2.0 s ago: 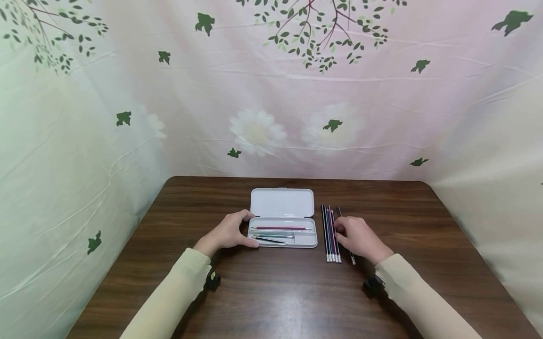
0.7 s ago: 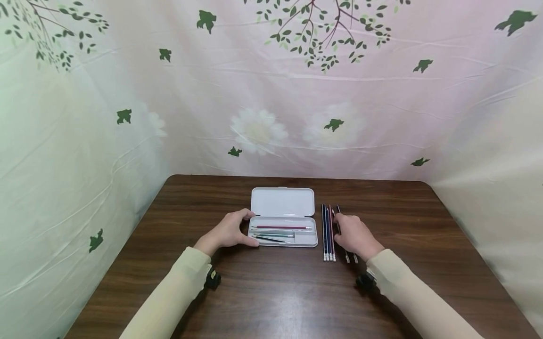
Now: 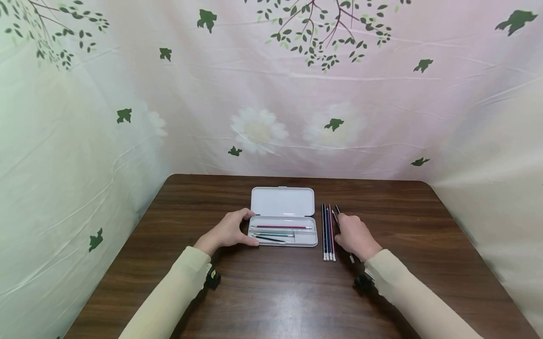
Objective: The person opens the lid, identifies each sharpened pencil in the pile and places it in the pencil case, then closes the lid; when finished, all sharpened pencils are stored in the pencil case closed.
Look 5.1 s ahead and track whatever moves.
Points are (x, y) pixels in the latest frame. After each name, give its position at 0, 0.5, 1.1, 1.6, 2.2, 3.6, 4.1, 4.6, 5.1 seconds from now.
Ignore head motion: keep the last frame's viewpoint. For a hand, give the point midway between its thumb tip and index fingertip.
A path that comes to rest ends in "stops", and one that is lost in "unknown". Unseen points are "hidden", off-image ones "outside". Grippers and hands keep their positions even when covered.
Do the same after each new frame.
dark blue sharpened pencil: (344, 234) (348, 232) (335, 227) (316, 224) (292, 223) (282, 222) stops
red pencil: (332, 232) (332, 232) (332, 232) (332, 232) (332, 232) (332, 232) (332, 232) (336, 235) (342, 238)
right hand: (344, 233) (350, 232) (334, 225) (315, 224) (294, 223) (302, 224) (325, 223) (332, 227) (334, 229)

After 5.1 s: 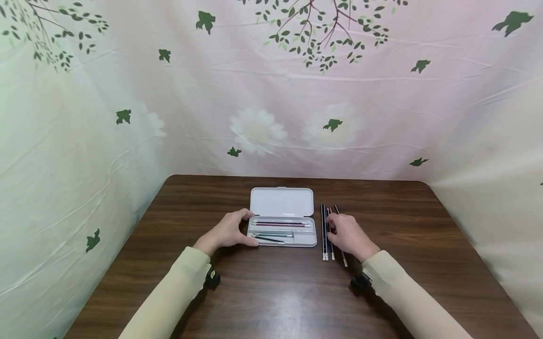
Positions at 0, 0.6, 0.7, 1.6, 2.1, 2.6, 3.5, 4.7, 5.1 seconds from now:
dark blue sharpened pencil: (330, 233) (331, 233) (332, 233) (338, 229) (323, 221) (297, 222) (281, 221) stops
right hand: (333, 229) (334, 232) (334, 232) (343, 232) (328, 224) (306, 225) (295, 217) (318, 205) (317, 210)

